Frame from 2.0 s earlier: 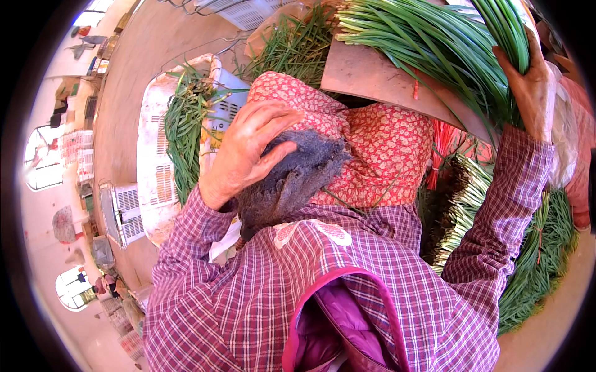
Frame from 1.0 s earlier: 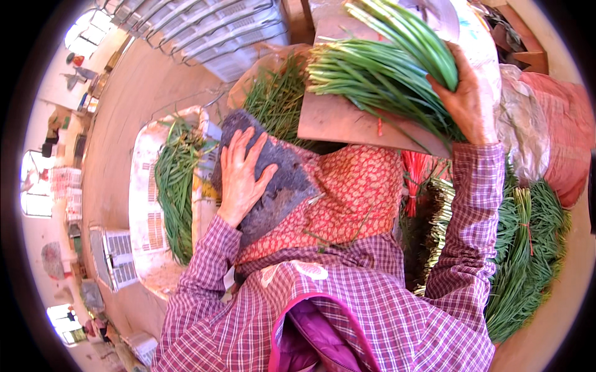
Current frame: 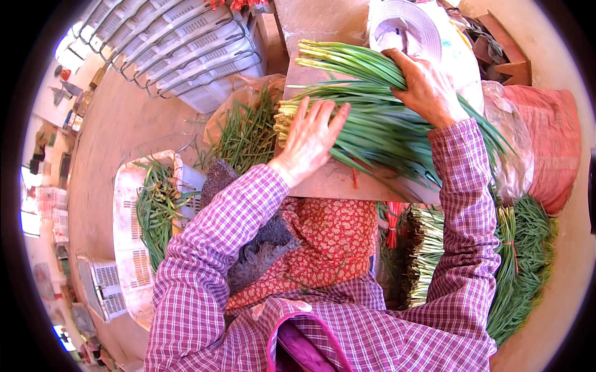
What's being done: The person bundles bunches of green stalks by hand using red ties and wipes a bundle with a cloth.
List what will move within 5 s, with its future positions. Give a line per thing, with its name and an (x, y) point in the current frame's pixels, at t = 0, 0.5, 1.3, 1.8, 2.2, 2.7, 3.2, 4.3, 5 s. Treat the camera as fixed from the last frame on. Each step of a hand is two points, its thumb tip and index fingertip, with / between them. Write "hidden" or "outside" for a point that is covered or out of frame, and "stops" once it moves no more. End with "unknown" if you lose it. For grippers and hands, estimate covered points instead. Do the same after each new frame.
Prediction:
small handful of green stalks: (377, 69) (357, 94) hidden hidden hidden hidden hidden hidden hidden
large bundle of green stalks: (372, 128) (361, 126) (380, 121) (387, 123) (385, 122) (383, 122) (388, 120) (381, 119) (372, 115)
red tie strip: (355, 177) (355, 177) (355, 171) (357, 161) (358, 165) (349, 166) (360, 133) (349, 111) (350, 110)
left hand: (327, 147)/(347, 102) (329, 150)/(356, 100) (330, 136)/(349, 82) (331, 137)/(352, 79) (335, 134)/(351, 78) (337, 132)/(352, 77) (341, 144)/(355, 79) (350, 133)/(350, 84) (319, 159)/(338, 152)
right hand: (395, 85)/(387, 55) (366, 107)/(346, 80) (362, 179)/(368, 175) (352, 174)/(358, 175) (359, 170)/(371, 174) (349, 176)/(354, 174) (368, 109)/(362, 117) (346, 119)/(352, 111) (350, 95)/(352, 88)

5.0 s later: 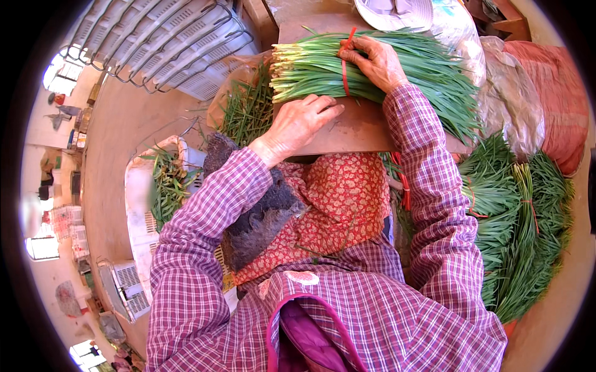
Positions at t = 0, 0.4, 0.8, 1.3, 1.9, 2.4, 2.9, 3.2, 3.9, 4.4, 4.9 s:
large bundle of green stalks: (368, 70) (369, 71) (373, 69) (379, 78) (373, 80) (376, 80) (380, 82) (378, 85) (380, 92) stops
red tie strip: (344, 67) (345, 67) (346, 68) (348, 87) (339, 89) (334, 96) (336, 96) (340, 105) (353, 94) (359, 97) (359, 80)
left hand: (319, 118)/(337, 108) (265, 107)/(270, 94) (238, 52)/(236, 33) (341, 50)/(338, 55) (328, 23)/(327, 22) (347, 53)/(347, 50) (344, 49)/(339, 49) (343, 43)/(336, 45) (347, 69)/(345, 68) (347, 71)/(345, 69) (358, 105)/(354, 77)
right hand: (341, 52)/(344, 47) (342, 53)/(345, 49) (343, 59)/(346, 54) (348, 73)/(352, 67) (341, 77)/(343, 69) (339, 78)/(342, 70) (341, 81)/(344, 73) (346, 92)/(350, 87) (351, 94)/(357, 89) (352, 90)/(359, 90) (354, 88)/(361, 88)

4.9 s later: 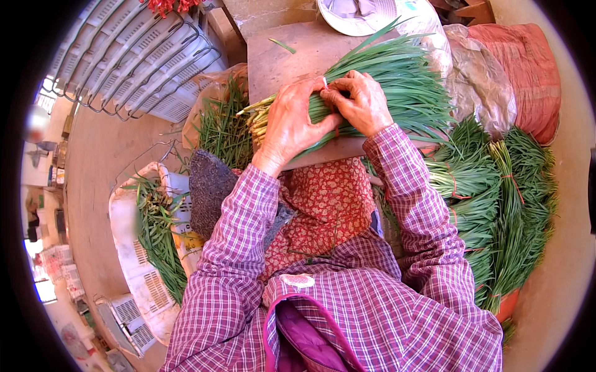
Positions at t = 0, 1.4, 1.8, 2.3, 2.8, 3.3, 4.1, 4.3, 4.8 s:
large bundle of green stalks: (350, 99) (341, 98) (344, 100) (345, 98) (345, 96) (348, 96) (344, 99) (351, 98) (363, 91)
red tie strip: (327, 86) (339, 169) (339, 167) (333, 123) (324, 114) (323, 114) (313, 122) (315, 122) (289, 120)
left hand: (329, 110)/(322, 85) (327, 132)/(307, 75) (326, 127)/(307, 74) (323, 126)/(303, 72) (302, 79)/(290, 63) (312, 69)/(305, 75) (305, 70)/(295, 74) (310, 68)/(305, 70) (285, 65)/(286, 65)
right hand: (323, 95)/(329, 93) (346, 46)/(346, 42) (355, 164)/(343, 159) (336, 120)/(333, 111) (318, 94)/(317, 87) (319, 94)/(317, 87) (310, 98)/(308, 93) (314, 96)/(312, 91) (303, 102)/(303, 94)

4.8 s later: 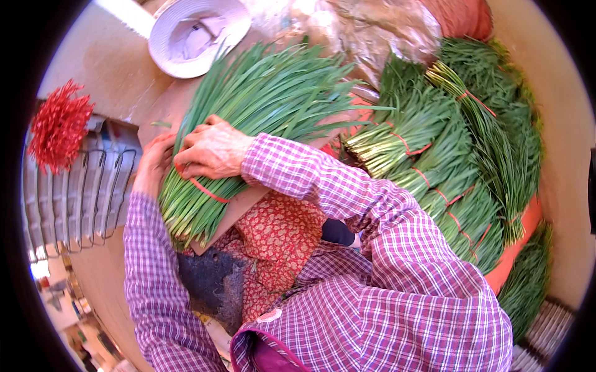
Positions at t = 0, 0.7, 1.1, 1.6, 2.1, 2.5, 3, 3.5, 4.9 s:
large bundle of green stalks: (235, 126) (236, 112) (253, 111) (234, 123) (228, 135) (226, 138) (221, 142) (214, 146) (222, 136)
red tie strip: (200, 188) (190, 164) (174, 137) (206, 121) (213, 138) (217, 144) (219, 151) (192, 140) (193, 139)
left hand: (174, 137)/(176, 135) (161, 115)/(157, 115) (181, 125)/(178, 121) (202, 121)/(201, 118) (205, 137)/(206, 134) (212, 152)/(208, 138) (226, 167)/(210, 143) (208, 164)/(184, 131) (195, 157)/(185, 119)
right hand: (187, 180)/(186, 170) (157, 146)/(158, 135) (183, 152)/(182, 145) (205, 132)/(212, 128) (211, 144)/(223, 142) (215, 146)/(226, 144) (216, 150)/(226, 141) (200, 153)/(201, 147) (171, 110)/(174, 109)

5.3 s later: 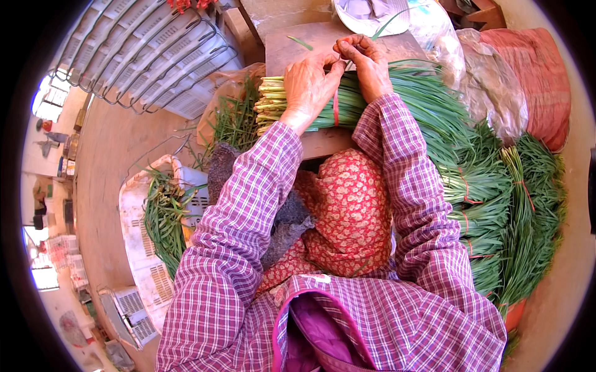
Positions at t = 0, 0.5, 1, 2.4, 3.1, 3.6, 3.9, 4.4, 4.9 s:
large bundle of green stalks: (361, 100) (361, 100) (364, 99) (309, 39) (330, 37) (379, 75) (370, 101) stops
red tie strip: (336, 98) (338, 65) (344, 94) (329, 89) (341, 75) (359, 76) (359, 89) stops
left hand: (343, 62)/(338, 67) (334, 75)/(330, 76) (285, 84)/(276, 66) (277, 70)/(259, 30) (332, 37)/(325, 15) (389, 41)/(377, 38) (293, 61)/(293, 54) (312, 105)/(313, 97) (288, 112)/(284, 104)
right hand: (341, 43)/(341, 43) (342, 49)/(347, 46) (343, 57)/(336, 63) (354, 51)/(343, 61) (369, 48)/(352, 56) (386, 80)/(370, 77) (375, 91)/(363, 91) stops

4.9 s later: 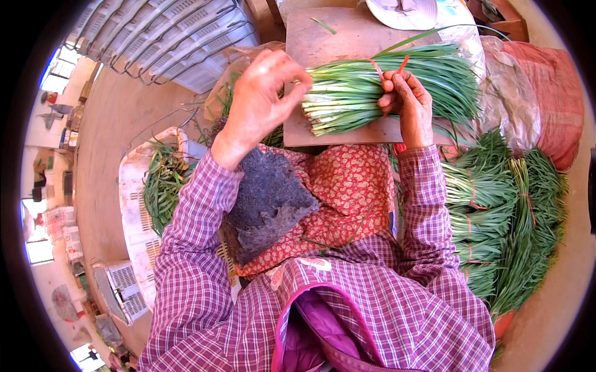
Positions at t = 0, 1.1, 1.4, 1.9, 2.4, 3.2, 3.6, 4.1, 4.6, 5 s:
large bundle of green stalks: (387, 89) (382, 89) (383, 90) (382, 90) (381, 93) (391, 75) (397, 91) stops
red tie strip: (381, 74) (394, 82) (396, 82) (397, 83) (392, 82) (390, 74) (379, 83) (375, 77) (382, 76) (377, 84)
left hand: (307, 85)/(305, 76) (264, 81)/(267, 59) (286, 70)/(288, 68) (297, 95)/(299, 85) (295, 84)/(304, 77) (354, 107)/(358, 35) (339, 112)/(354, 51) (355, 105)/(362, 57) (369, 100)/(366, 64) (364, 95)/(358, 64)
right hand: (399, 76)/(387, 76) (415, 91)/(405, 92) (419, 92)/(409, 91) (423, 91)/(412, 91) (414, 94)/(402, 93) (388, 35)/(375, 39) (379, 29)/(367, 33) (374, 22)/(364, 26) (382, 32)/(373, 36) (387, 103)/(373, 107)

